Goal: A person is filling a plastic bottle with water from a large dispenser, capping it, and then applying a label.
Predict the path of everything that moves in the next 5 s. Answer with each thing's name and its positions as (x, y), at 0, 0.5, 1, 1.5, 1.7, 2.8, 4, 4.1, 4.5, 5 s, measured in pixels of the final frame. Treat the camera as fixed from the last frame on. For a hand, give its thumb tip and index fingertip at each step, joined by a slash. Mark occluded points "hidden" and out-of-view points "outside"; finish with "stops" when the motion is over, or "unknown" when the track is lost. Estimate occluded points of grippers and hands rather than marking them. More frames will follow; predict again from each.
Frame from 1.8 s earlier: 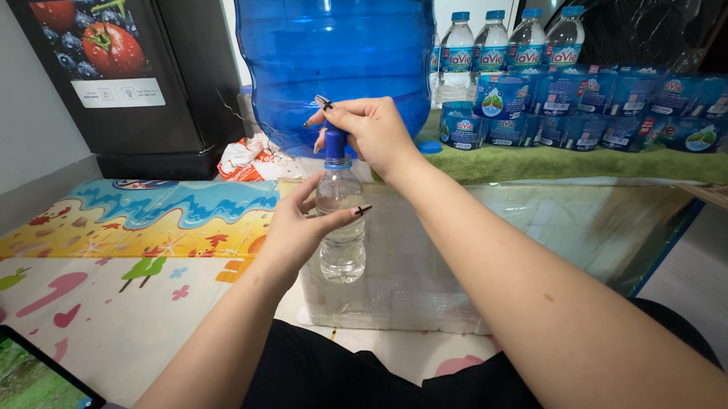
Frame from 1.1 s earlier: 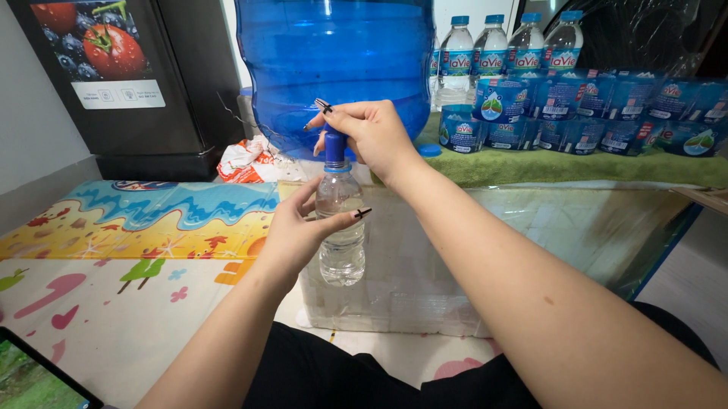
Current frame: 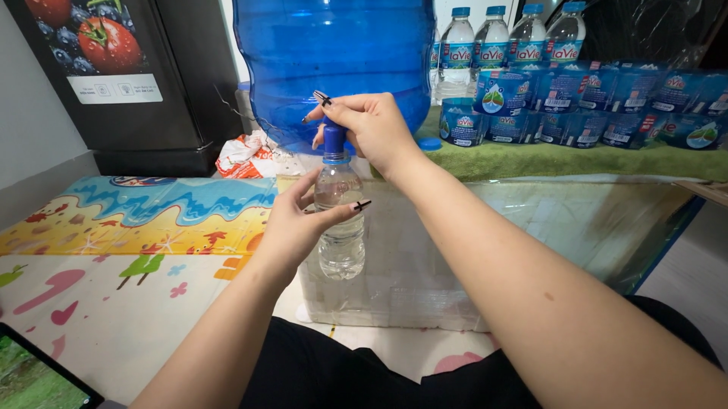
clear plastic water bottle: (340, 219) (340, 220) (372, 229) (418, 212) (419, 208) (490, 172) (480, 208) (489, 206) (540, 167) (663, 74)
blue bottle cap: (430, 143) (430, 143) (430, 143) (436, 135) (445, 106) (528, 81) (481, 115) (487, 113) (579, 59) outside
left hand: (360, 205)/(324, 166) (362, 205)/(326, 167) (391, 226)/(354, 183) (443, 211)/(406, 172) (439, 205)/(409, 168) (527, 159)/(485, 126) (513, 191)/(480, 168) (521, 186)/(483, 164) (584, 153)/(515, 126) outside/(636, 30)
right hand: (320, 104)/(309, 112) (324, 111)/(313, 106) (435, 141)/(433, 121) (433, 138)/(428, 124) (452, 107)/(446, 92) (529, 81)/(522, 74) (482, 115)/(459, 124) (488, 114)/(466, 121) (564, 64)/(524, 73) (628, 121)/(616, 95)

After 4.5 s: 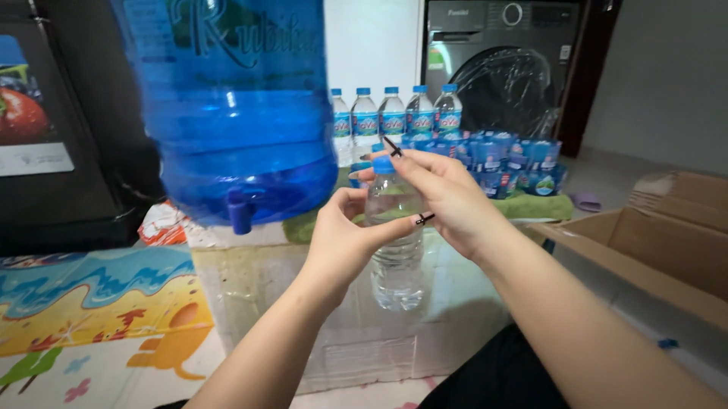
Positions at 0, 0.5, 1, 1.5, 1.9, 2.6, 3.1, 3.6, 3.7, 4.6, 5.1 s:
clear plastic water bottle: (394, 233) (468, 158) (492, 158) (490, 163) (493, 168) (394, 197) (402, 202) (440, 187) (424, 189) (326, 223) (337, 231)
blue bottle cap: (383, 162) (475, 71) (496, 86) (494, 96) (508, 95) (361, 118) (375, 120) (441, 107) (422, 108) (314, 151) (335, 155)
blue LaVie label: hidden hidden hidden (424, 141) (407, 97) (328, 218) (341, 238) (388, 246) (379, 262) (432, 210) (414, 259)
left hand: (416, 222)/(378, 199) (497, 120)/(448, 127) (410, 119)/(420, 114) (408, 130)/(419, 132) (387, 102)/(397, 95) (296, 201)/(320, 196) (324, 210)/(326, 214) (310, 192)/(316, 209) (359, 220)/(370, 235) (308, 212)/(356, 220) (318, 219)/(358, 231)
right hand: (392, 157)/(373, 160) (453, 192)/(452, 169) (483, 175)/(476, 167) (482, 178)/(474, 171) (475, 187)/(469, 173) (402, 231)/(357, 206) (404, 236)/(368, 206) (434, 210)/(410, 181) (415, 209)/(391, 188) (439, 186)/(437, 177) (370, 197)/(384, 166)

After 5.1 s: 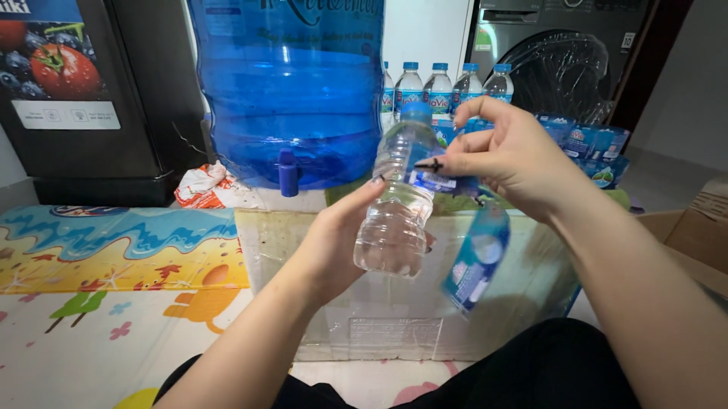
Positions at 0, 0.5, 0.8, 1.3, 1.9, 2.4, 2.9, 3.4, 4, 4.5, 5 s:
clear plastic water bottle: (400, 195) (408, 203) (412, 209) (402, 202) (403, 213) (411, 217) (416, 216) (418, 203) (406, 202) (391, 199) (384, 203)
blue bottle cap: (415, 112) (423, 126) (426, 131) (414, 119) (435, 131) (450, 132) (454, 133) (457, 145) (441, 134) (406, 125) (398, 122)
blue LaVie label: (478, 233) (484, 209) (485, 210) (446, 196) (434, 202) (444, 208) (438, 204) (434, 202) (425, 192) (405, 180) (393, 181)
left hand: (385, 181)/(420, 199) (394, 171)/(419, 176) (400, 185)/(421, 186) (375, 171)/(430, 194) (378, 178)/(437, 195) (390, 185)/(448, 206) (375, 188)/(447, 237) (438, 261)/(408, 202) (421, 235)/(404, 217) (389, 208)/(409, 211) (349, 211)/(405, 217)
right hand: (437, 164)/(455, 133) (423, 175)/(452, 146) (430, 181)/(450, 154) (436, 180)/(444, 167) (435, 186)/(400, 161) (445, 188)/(407, 153) (431, 188)/(410, 154) (420, 178)/(421, 160) (438, 201)/(427, 188) (458, 190)/(453, 185) (433, 184)/(434, 180)

